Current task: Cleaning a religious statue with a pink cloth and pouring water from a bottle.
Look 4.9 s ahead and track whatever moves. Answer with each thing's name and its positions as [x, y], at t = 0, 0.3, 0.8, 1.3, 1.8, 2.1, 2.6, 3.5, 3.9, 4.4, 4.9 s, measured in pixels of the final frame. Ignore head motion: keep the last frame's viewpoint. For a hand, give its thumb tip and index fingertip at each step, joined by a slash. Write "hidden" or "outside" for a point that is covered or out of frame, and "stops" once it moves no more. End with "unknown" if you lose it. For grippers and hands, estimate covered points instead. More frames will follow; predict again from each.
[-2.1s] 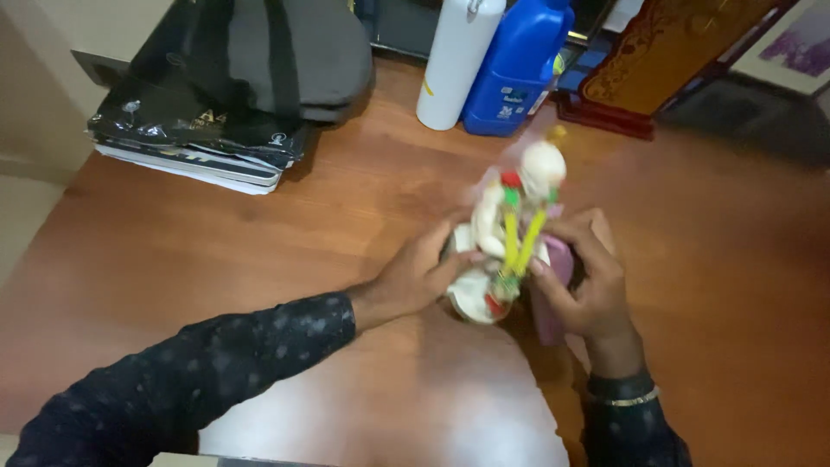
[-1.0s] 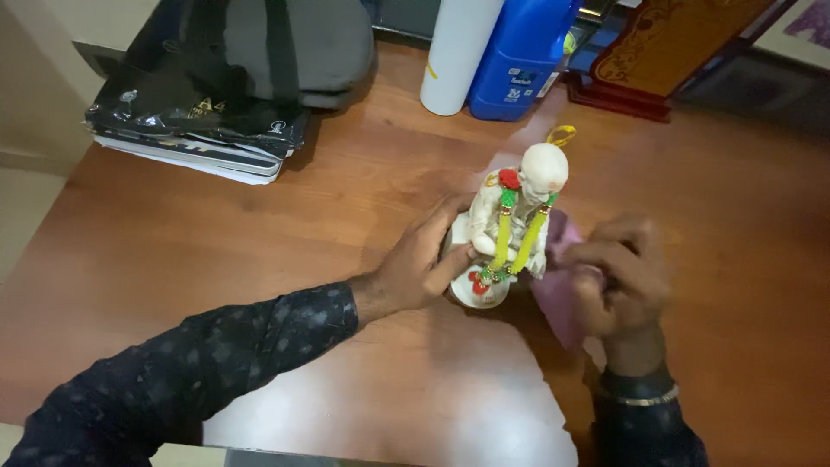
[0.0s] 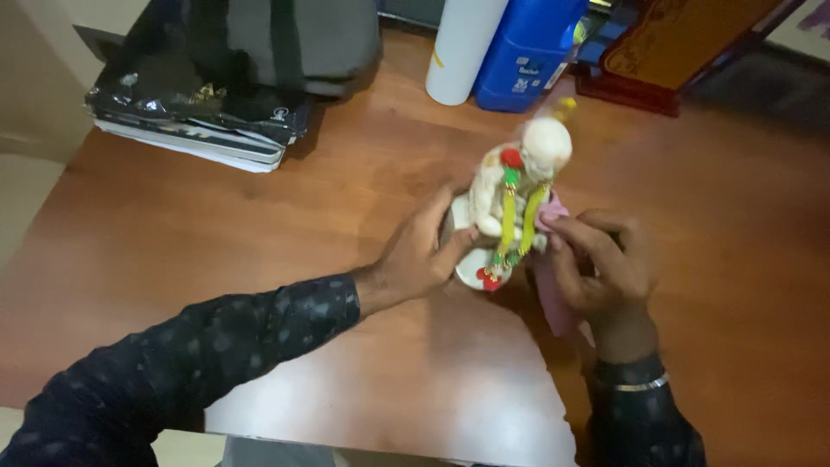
white seated statue with yellow garland: [511, 204] [492, 176] [496, 173] [496, 174] [502, 173] [498, 175] [498, 175] [489, 169] [492, 172] [495, 169] [493, 176]
pink cloth: [551, 272] [541, 273] [537, 314] [521, 311] [514, 308] [516, 324] [525, 320] [535, 314] [524, 314] [521, 305] [530, 307]
left hand: [473, 230]/[475, 184] [461, 208]/[458, 160] [467, 207]/[456, 162] [465, 212]/[455, 165] [473, 215]/[453, 170] [474, 217]/[455, 172] [475, 217]/[454, 168] [462, 207]/[452, 161] [466, 208]/[455, 159] [469, 209]/[457, 157] [474, 213]/[451, 173]
right hand: [561, 229]/[555, 218] [546, 219]/[556, 209] [542, 222]/[559, 219] [531, 219]/[545, 214] [540, 207]/[552, 209] [532, 224]/[545, 220] [528, 226]/[546, 224] [539, 221]/[548, 219] [540, 208]/[544, 203] [539, 211]/[540, 201] [564, 210]/[571, 202]

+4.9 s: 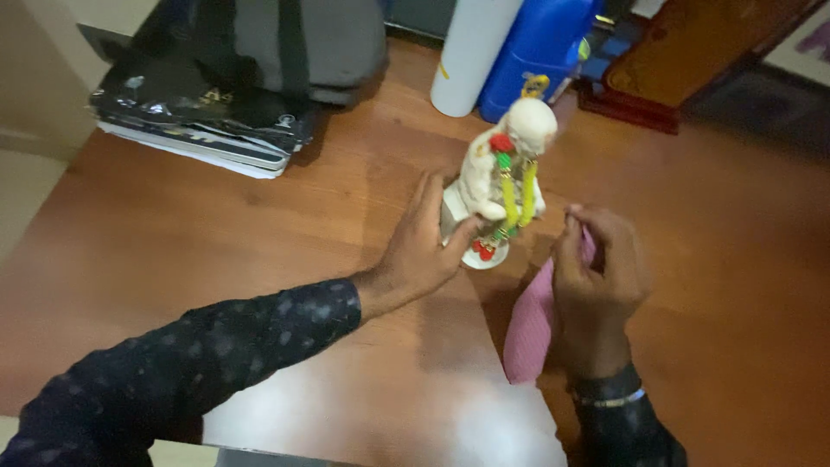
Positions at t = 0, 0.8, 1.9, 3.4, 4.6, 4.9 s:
white seated statue with yellow garland: [499, 185] [506, 200] [512, 200] [513, 204] [534, 217] [534, 212]
pink cloth: [533, 318] [499, 337] [508, 333] [517, 238] [517, 295] [506, 308]
left hand: [479, 223]/[458, 182] [494, 237]/[469, 184] [495, 246]/[476, 167] [495, 252]/[475, 185] [506, 271]/[502, 191] [501, 264]/[494, 193]
right hand: [569, 222]/[577, 215] [504, 239]/[503, 239] [504, 261]/[495, 248] [477, 273]/[490, 256] [567, 256]/[567, 244] [536, 248]/[538, 243]

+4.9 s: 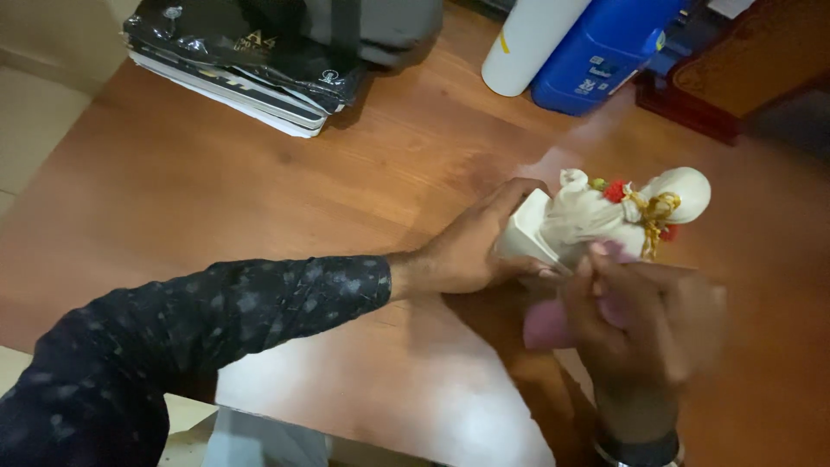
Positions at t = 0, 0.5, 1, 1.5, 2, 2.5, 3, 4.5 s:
white seated statue with yellow garland: [593, 221] [588, 217] [589, 212] [592, 203] [599, 206] [596, 204] stops
pink cloth: [551, 320] [548, 314] [537, 310] [565, 300] [584, 292] [576, 291] [571, 301] [554, 315]
left hand: [547, 272]/[550, 193] [543, 268]/[538, 192] [555, 268]/[537, 188] [555, 277]/[527, 198] [547, 258]/[502, 236] [556, 276]/[549, 179] [555, 276]/[541, 184] [538, 271]/[539, 191]
right hand: [592, 260]/[600, 256] [568, 266]/[577, 265] [583, 258]/[597, 259] [633, 251]/[643, 248] [679, 249]/[690, 241] [645, 241]/[656, 227] [651, 253]/[652, 242] [601, 254]/[607, 240]

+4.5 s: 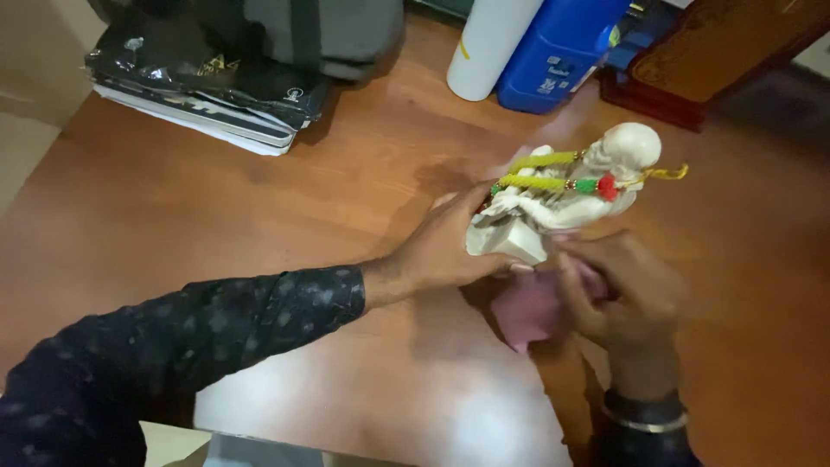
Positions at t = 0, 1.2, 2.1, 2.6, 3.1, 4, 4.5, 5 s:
white seated statue with yellow garland: [558, 197] [561, 201] [556, 201] [554, 202] [552, 203] [547, 211] stops
pink cloth: [530, 306] [525, 322] [563, 326] [562, 331] [566, 318] [569, 308] [554, 340] [567, 323]
left hand: [513, 265]/[509, 187] [520, 264]/[515, 172] [500, 278]/[519, 196] [499, 280]/[517, 191] [497, 278]/[523, 197] [492, 282]/[522, 214] [491, 282]/[514, 210] [492, 280]/[510, 204]
right hand: [569, 243]/[574, 229] [565, 250]/[568, 246] [571, 255]/[572, 240] [565, 265]/[563, 247] [576, 235]/[578, 223] [580, 232]/[578, 218] [557, 269]/[552, 258] [590, 242]/[575, 217]

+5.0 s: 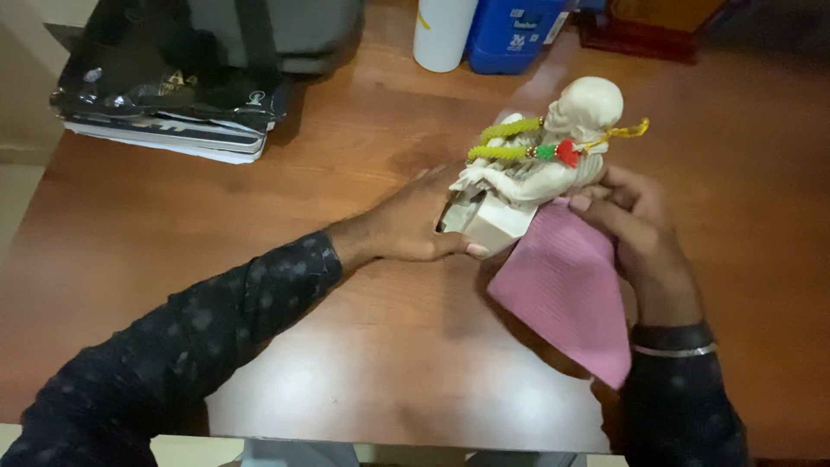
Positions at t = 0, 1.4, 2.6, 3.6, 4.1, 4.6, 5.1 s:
white seated statue with yellow garland: [527, 169] [513, 163] [507, 159] [506, 161] [509, 156] [513, 154] [524, 152]
pink cloth: [564, 285] [576, 267] [577, 258] [576, 273] [573, 271] [569, 269] [566, 260]
left hand: [481, 253]/[491, 172] [490, 249]/[501, 168] [484, 247]/[500, 175] [483, 246]/[494, 173] [482, 242]/[495, 169] [491, 244]/[498, 167] [500, 250]/[487, 142]
right hand: [577, 197]/[559, 174] [563, 184]/[568, 164] [558, 191]/[600, 168] [552, 193]/[602, 175] [545, 197]/[594, 177] [543, 199]/[579, 175] [553, 190]/[559, 173]

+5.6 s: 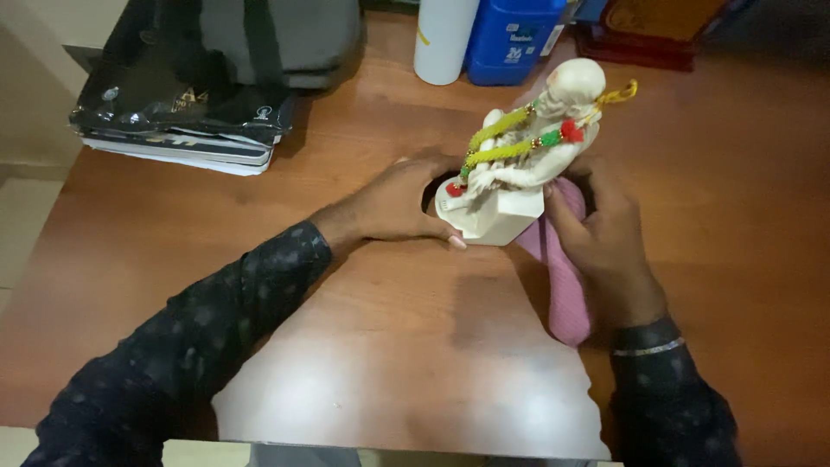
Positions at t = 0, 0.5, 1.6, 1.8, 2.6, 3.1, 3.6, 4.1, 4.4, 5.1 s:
white seated statue with yellow garland: [521, 158] [530, 160] [524, 126] [526, 127] [519, 135] [516, 133] [519, 133] [521, 128] [516, 129] [524, 132]
pink cloth: [560, 266] [581, 283] [556, 288] [548, 301] [566, 303] [545, 312] [553, 339] [557, 318] [562, 312] [576, 334]
left hand: [460, 246]/[473, 166] [468, 253]/[480, 159] [489, 239]/[454, 119] [487, 244]/[466, 137] [488, 242]/[470, 138] [490, 240]/[465, 142] [490, 239]/[457, 138] [491, 237]/[452, 144] [492, 238]/[462, 130] [492, 243]/[458, 143]
right hand: [547, 188]/[558, 169] [557, 202]/[558, 195] [523, 202]/[528, 191] [514, 206]/[515, 192] [526, 210]/[530, 200] [506, 224]/[505, 211] [507, 241]/[508, 234] [519, 221]/[514, 210] [526, 219]/[517, 208] [520, 244]/[509, 232]

